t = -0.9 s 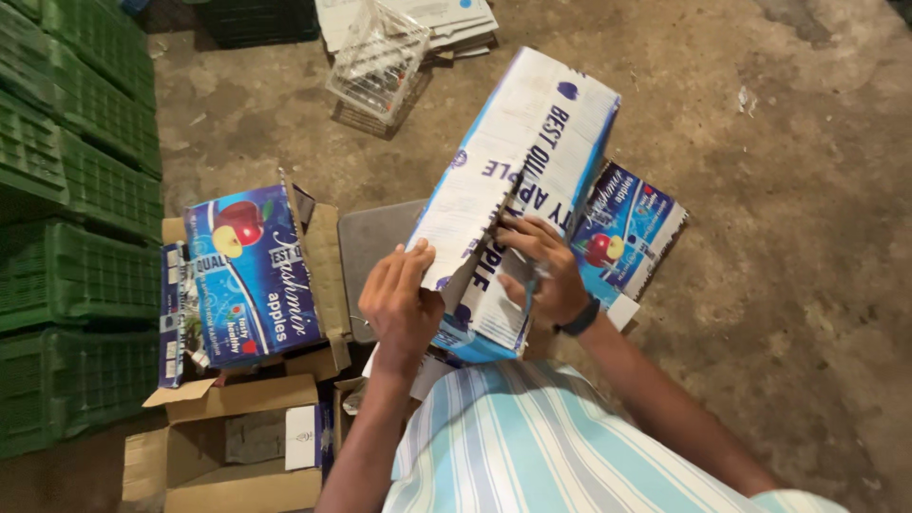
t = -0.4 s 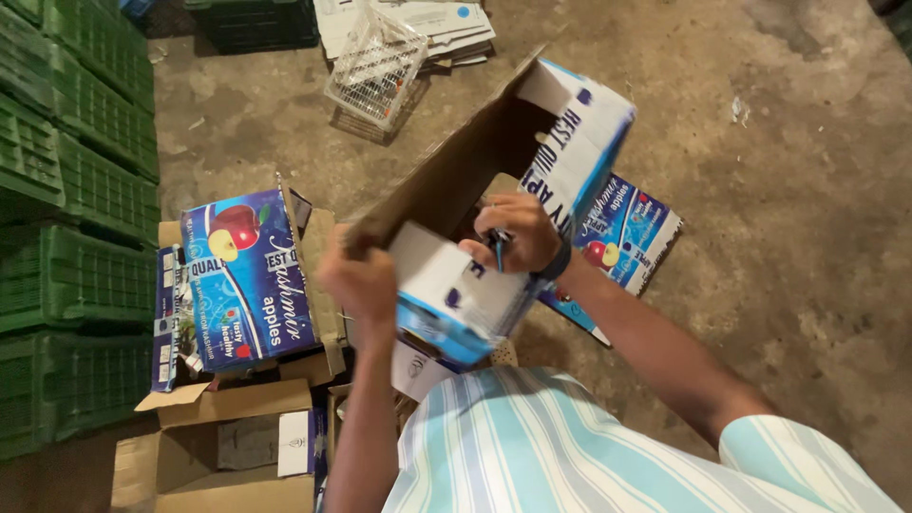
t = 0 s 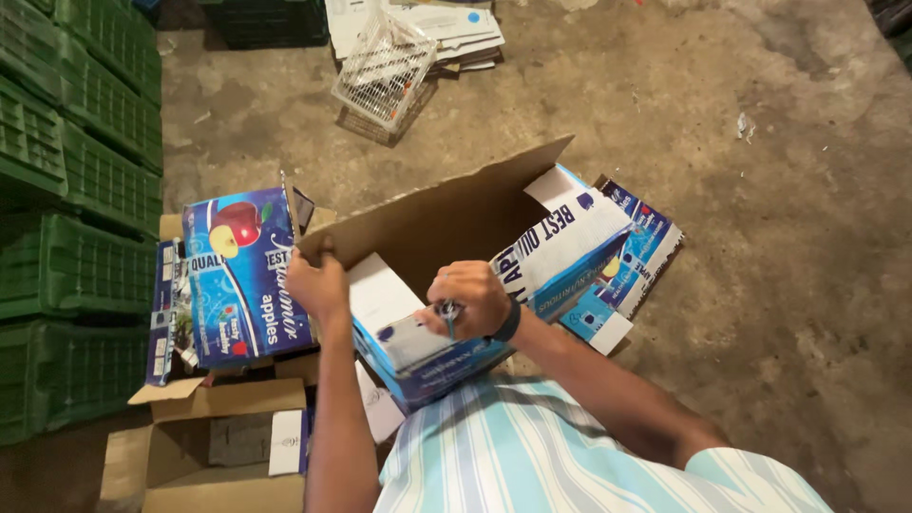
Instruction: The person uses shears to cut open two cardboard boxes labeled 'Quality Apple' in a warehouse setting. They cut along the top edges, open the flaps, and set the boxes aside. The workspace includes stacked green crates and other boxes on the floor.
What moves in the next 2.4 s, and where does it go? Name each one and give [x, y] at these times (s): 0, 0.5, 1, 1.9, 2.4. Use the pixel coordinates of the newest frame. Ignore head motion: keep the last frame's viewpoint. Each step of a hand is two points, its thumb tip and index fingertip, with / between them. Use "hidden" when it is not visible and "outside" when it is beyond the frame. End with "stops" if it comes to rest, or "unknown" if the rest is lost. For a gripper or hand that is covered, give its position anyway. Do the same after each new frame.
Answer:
white and blue cardboard apple box: [470, 271] [473, 277] [445, 295] [391, 238] [408, 245]
blue-handled scissors: [449, 315] [429, 300] [358, 302] [535, 269] [530, 257]
left hand: [326, 235]/[312, 238] [351, 288]/[342, 244] [505, 266]/[498, 252] [410, 305]/[388, 276] [406, 311]/[391, 274]
right hand: [414, 310]/[436, 302] [399, 302]/[415, 292] [342, 303]/[363, 293] [551, 244]/[546, 310] [523, 239]/[544, 300]

